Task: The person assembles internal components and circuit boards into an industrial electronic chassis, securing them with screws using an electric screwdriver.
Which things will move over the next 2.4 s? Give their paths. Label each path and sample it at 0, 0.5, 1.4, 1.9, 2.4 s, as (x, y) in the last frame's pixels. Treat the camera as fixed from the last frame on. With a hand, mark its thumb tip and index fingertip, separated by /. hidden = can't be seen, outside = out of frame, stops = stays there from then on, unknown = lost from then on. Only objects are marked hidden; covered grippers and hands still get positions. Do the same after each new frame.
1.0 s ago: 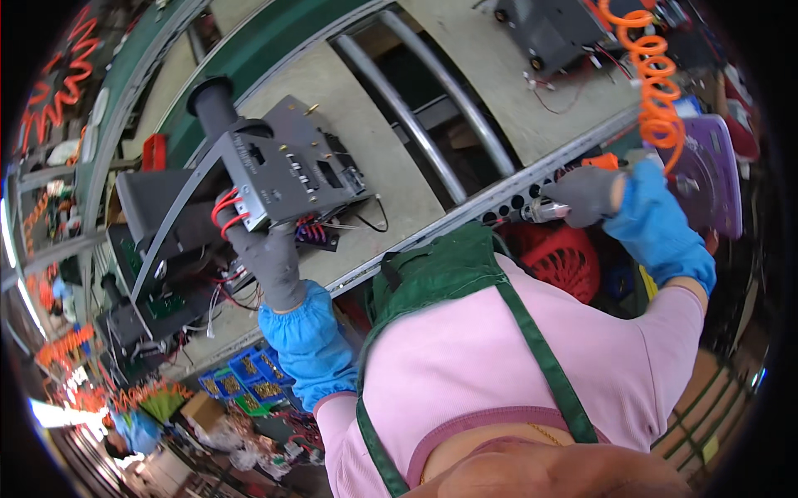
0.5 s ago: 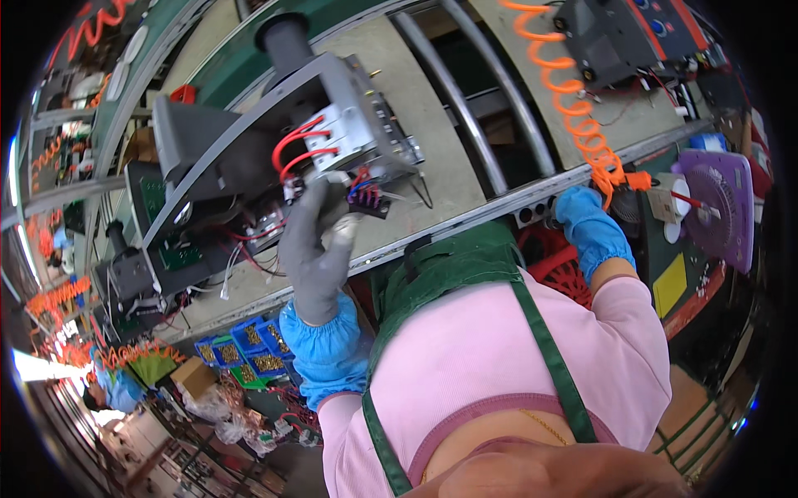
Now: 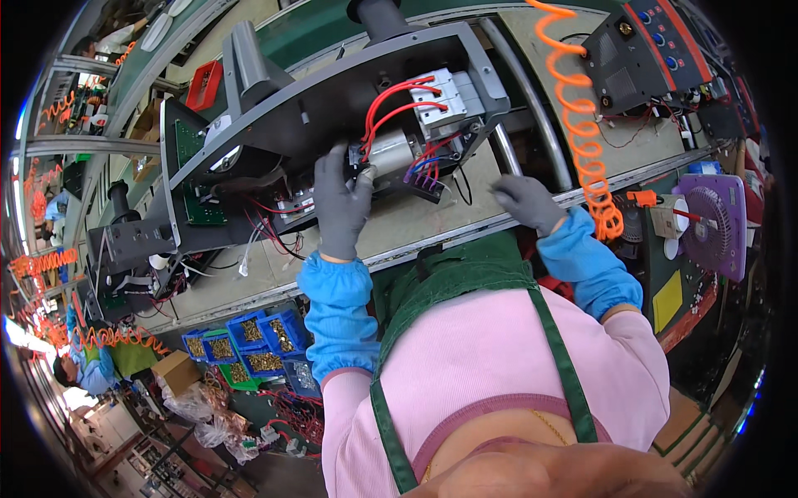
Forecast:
black component with red wires: (355, 157) (283, 20) (274, 27) stops
black switch block with purple connectors: (423, 183) (416, 182) (401, 198) (358, 150) hidden
left hand: (367, 174)/(342, 148) (255, 55)/(278, 8) (401, 212)/(391, 182) (381, 149)/(367, 139) (373, 152)/(360, 126)
right hand: (502, 197)/(501, 185) (432, 191)/(431, 180) (424, 197)/(413, 176) (429, 185)/(424, 151) (436, 220)/(427, 198)

